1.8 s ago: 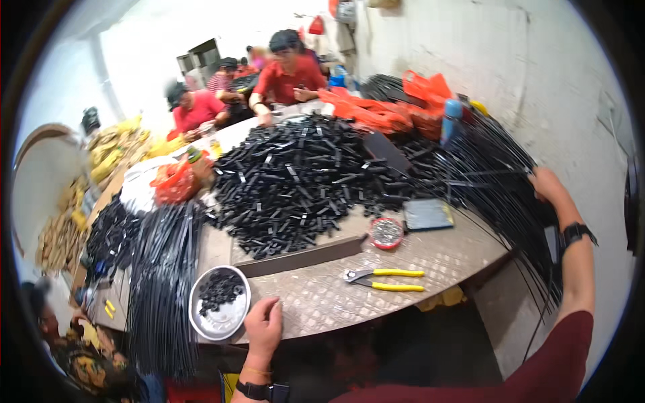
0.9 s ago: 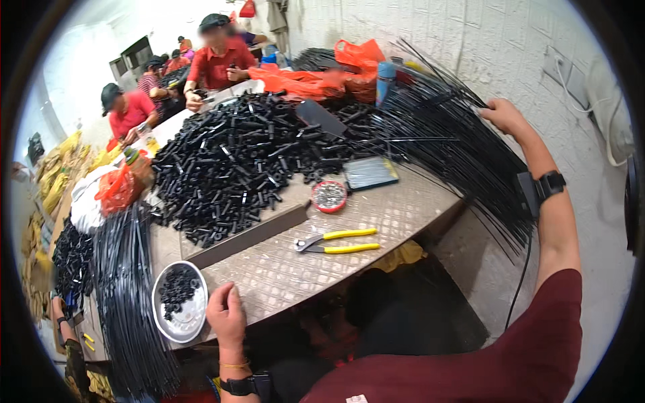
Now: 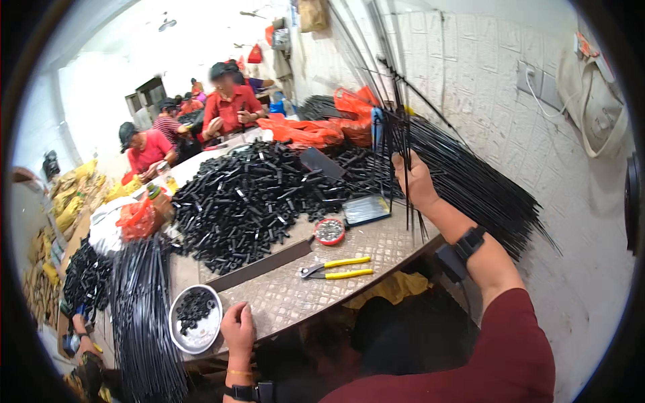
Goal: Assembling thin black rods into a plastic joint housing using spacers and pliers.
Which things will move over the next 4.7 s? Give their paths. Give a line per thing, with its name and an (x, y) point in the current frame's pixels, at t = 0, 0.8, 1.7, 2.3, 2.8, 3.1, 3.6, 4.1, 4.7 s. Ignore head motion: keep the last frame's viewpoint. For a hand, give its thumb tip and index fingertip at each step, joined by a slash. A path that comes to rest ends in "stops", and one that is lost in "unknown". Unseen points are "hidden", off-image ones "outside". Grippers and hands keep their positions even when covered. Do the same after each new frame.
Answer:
bundle of thin black rods: (395, 111) (262, 232) (311, 323) (312, 325) (311, 324) (308, 323) (311, 331) (309, 327) (304, 332)
single hinged black rod: hidden hidden (388, 247) (388, 247) (388, 247) (388, 247) (388, 247) (388, 247) (396, 231)
single hinged black rod: hidden hidden hidden hidden hidden (325, 314) (392, 121) hidden hidden
left hand: (246, 308)/(246, 305) (236, 271)/(196, 234) (338, 340)/(341, 329) (293, 340)/(327, 323) (291, 338)/(327, 323) (299, 335)/(325, 322) (316, 336)/(328, 327) (326, 334)/(332, 324) (329, 339)/(333, 331)
right hand: (400, 158)/(398, 160) (344, 257)/(344, 244) (354, 351)/(352, 355) (349, 349)/(347, 341) (353, 346)/(353, 342) (365, 324)/(368, 319) (413, 127)/(415, 124) (430, 199)/(432, 192) (402, 230)/(406, 230)

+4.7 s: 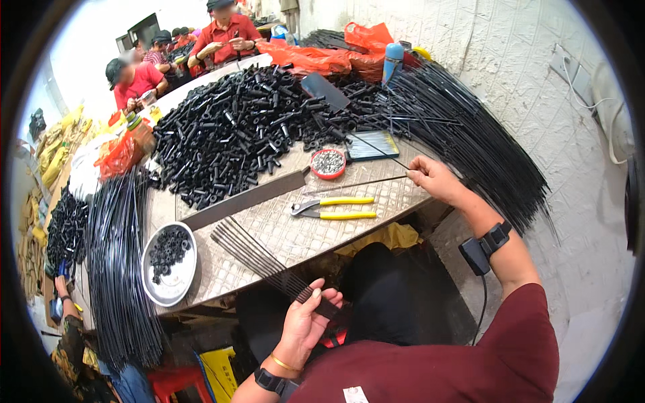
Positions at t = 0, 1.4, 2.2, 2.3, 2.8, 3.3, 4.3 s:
bundle of thin black rods: (288, 282) (359, 285) (262, 238) (255, 240) (257, 247) (253, 253) (243, 242)
left hand: (317, 292)/(321, 283) (382, 307)/(394, 286) (279, 261)/(289, 256) (281, 262)/(292, 256) (285, 271)/(258, 224) (277, 270)/(264, 234) (238, 281)/(243, 252)
right hand: (409, 174)/(413, 175) (407, 239)/(342, 275) (251, 133)/(241, 145) (239, 155)/(223, 177) (241, 249)/(230, 244) (270, 294)/(251, 288) (288, 235)/(277, 210)

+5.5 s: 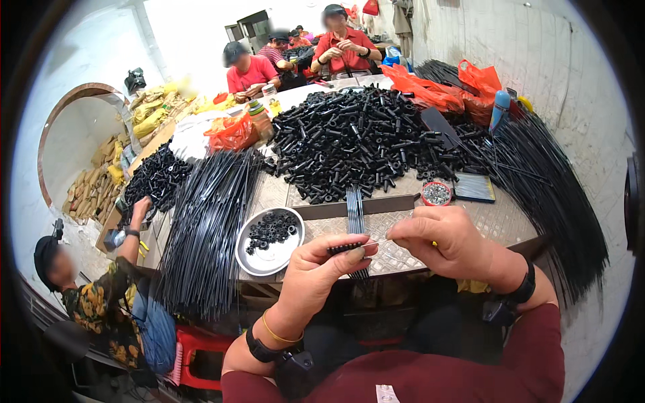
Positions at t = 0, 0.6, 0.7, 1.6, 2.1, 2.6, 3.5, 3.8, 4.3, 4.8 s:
thin silver metal pin: (381, 241) (380, 247) (376, 247) (374, 258) (371, 263) (376, 258) (380, 251) (378, 252) (376, 254) (354, 240)
left hand: (353, 250)/(363, 236) (365, 260)/(375, 240) (364, 256)/(375, 241) unknown
right hand: (404, 242)/(392, 234) (403, 246)/(392, 243) (397, 239)/(396, 228) (408, 269)/(395, 254) (405, 271)/(384, 263) (395, 255)/(387, 242) (395, 249)/(378, 228) (394, 247)/(374, 225) (377, 271)/(374, 217) (358, 287)/(346, 251)

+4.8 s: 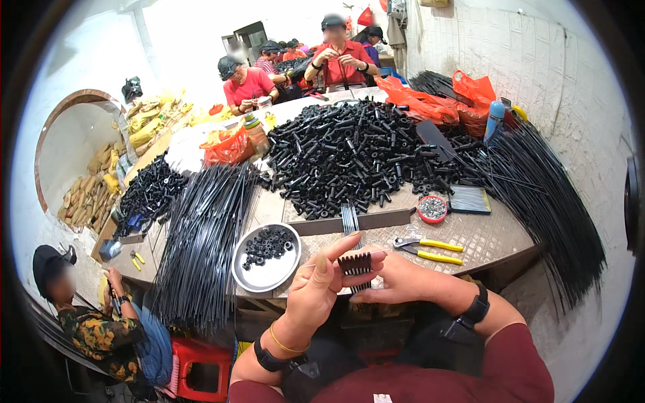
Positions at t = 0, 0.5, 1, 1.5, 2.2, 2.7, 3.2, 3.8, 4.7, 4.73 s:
bundle of thin black rods: (356, 264) (351, 268) (355, 280) (351, 279) (358, 284) stops
thin silver metal pin: (355, 258) (319, 274) (350, 317) (299, 330) (333, 346) (338, 355) (336, 319) (337, 337) (354, 343) (356, 346)
left hand: (323, 259)/(357, 233) (360, 317)/(362, 279) (365, 294)/(365, 262) (362, 302)/(356, 258) (370, 298)/(362, 258) stops
right hand: (357, 302)/(345, 267) (349, 289)/(342, 277) (391, 277)/(379, 255) (468, 199)/(469, 198) (370, 210)/(366, 207) (363, 209)/(360, 206) (360, 208)/(358, 206) stops

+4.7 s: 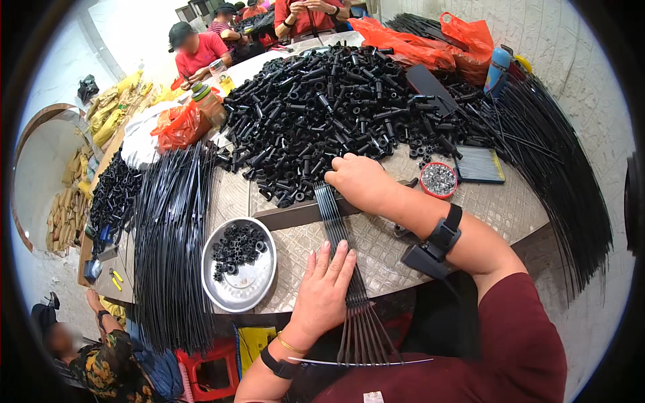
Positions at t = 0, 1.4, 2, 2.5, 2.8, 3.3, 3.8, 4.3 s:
bundle of thin black rods: (353, 282) (354, 286) (353, 283) (348, 282) (355, 295) (356, 313) stops
thin silver metal pin: (361, 364) (383, 369) (381, 362) (330, 348) (340, 376) outside hidden hidden
thin silver metal pin: (322, 183) (327, 184) (333, 183) (462, 146) hidden hidden hidden hidden
left hand: (369, 299)/(352, 254) (366, 300)/(358, 256) (363, 298)/(359, 255) (367, 302)/(351, 254) (370, 308)/(357, 261) (371, 318)/(357, 273) unknown
right hand: (340, 185)/(336, 181) (328, 178)/(327, 170) (350, 182)/(350, 181) (467, 151)/(466, 148) (482, 164)/(482, 161) (473, 150)/(472, 146) (366, 188)/(358, 185) (366, 190)/(358, 188)

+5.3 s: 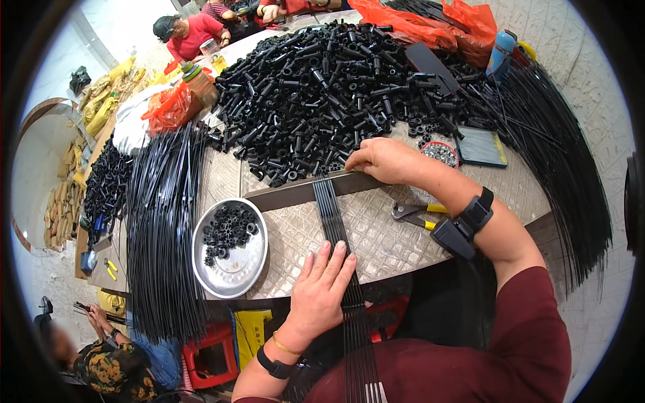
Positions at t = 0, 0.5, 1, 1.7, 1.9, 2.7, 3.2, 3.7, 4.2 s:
thin silver metal pin: (329, 175) (331, 176) (331, 176) (326, 177) (325, 179) (323, 178) (319, 179) stops
right hand: (360, 169)/(351, 167) (360, 169)/(351, 168) (360, 169)/(352, 167) (357, 170)/(349, 168) (354, 169)/(346, 168) (350, 170)/(343, 170) (342, 171)/(334, 170) (329, 172)/(322, 165) (386, 338)/(341, 286)

